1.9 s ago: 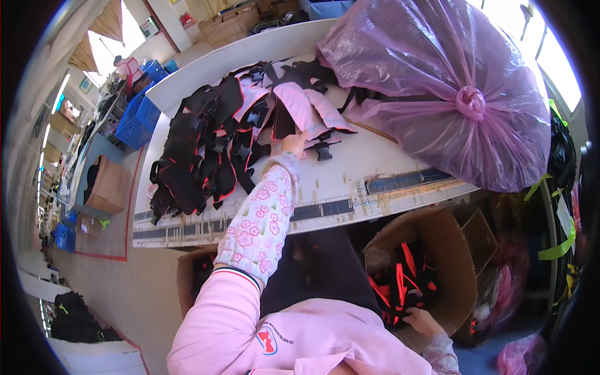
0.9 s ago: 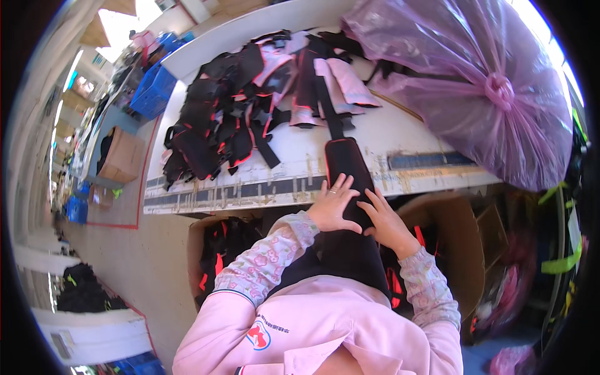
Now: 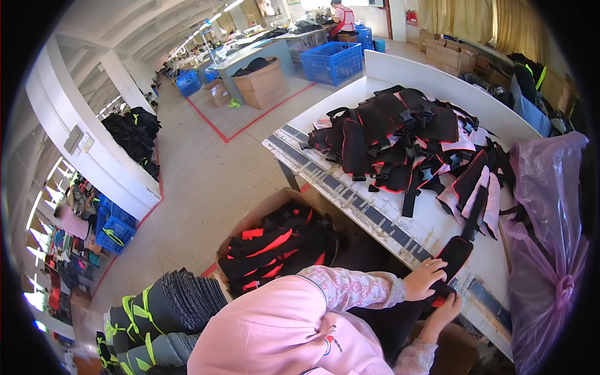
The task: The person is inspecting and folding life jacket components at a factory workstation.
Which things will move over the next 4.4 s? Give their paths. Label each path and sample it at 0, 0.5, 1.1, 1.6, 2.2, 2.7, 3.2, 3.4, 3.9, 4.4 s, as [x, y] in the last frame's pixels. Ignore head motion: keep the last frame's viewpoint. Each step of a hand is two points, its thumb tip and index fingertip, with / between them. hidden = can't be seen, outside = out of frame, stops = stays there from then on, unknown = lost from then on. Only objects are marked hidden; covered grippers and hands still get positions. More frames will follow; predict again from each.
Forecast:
black padded strap with red trim: [450, 264] [462, 277] [461, 298] [465, 292] [470, 299] [468, 297] [464, 301] [463, 304] [469, 274] [461, 285]
left hand: [433, 291]/[442, 281] [443, 284]/[450, 283] [456, 282]/[460, 290] [456, 276]/[457, 284] [456, 276]/[456, 284] [452, 274]/[453, 279] [460, 296]/[455, 300] [462, 288]/[455, 293] [468, 270]/[458, 269] [459, 291]/[456, 283]
right hand: [452, 294]/[454, 289] [463, 303]/[465, 300] [476, 312]/[476, 294] [474, 312]/[472, 310] [480, 322]/[479, 306] [466, 318]/[475, 311] [484, 320]/[479, 305] [481, 321]/[475, 306] [460, 298]/[450, 294] [448, 298]/[455, 298]

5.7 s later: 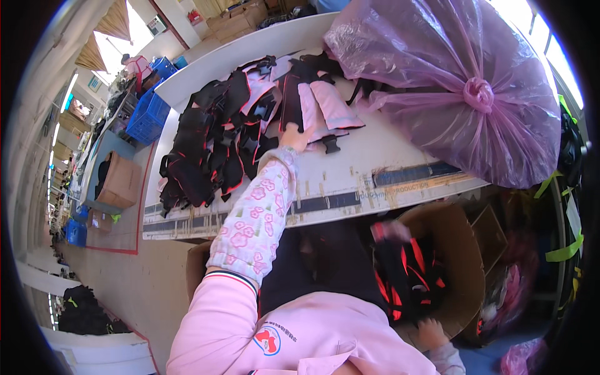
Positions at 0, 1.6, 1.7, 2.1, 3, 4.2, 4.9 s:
black padded strap with red trim: [292, 105] [337, 190] [337, 190] [337, 185] [324, 214] [334, 231] [316, 210]
left hand: [314, 128]/[296, 128] [341, 230]/[339, 210] [342, 228]/[339, 211] [335, 217]/[331, 202] [333, 204]/[348, 203] [319, 198]/[331, 197] [336, 195]/[332, 190]
right hand: [414, 330]/[420, 320] [352, 228]/[355, 217] [354, 224]/[356, 215] [354, 201]/[355, 200] [374, 193]/[375, 194] [391, 193]/[376, 190] [357, 208]/[358, 200]

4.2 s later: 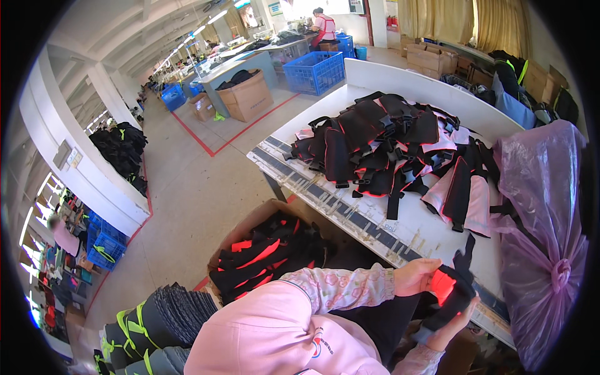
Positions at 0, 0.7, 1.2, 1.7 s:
black padded strap with red trim: [449, 294] [451, 272] [444, 278] [447, 217]
left hand: [440, 262]/[448, 268] [453, 270]/[453, 265] [449, 270]/[443, 275] [458, 208]/[450, 206]
right hand: [478, 298]/[471, 288] [451, 290]/[452, 285] [434, 285]/[455, 283] [430, 268]/[430, 276]

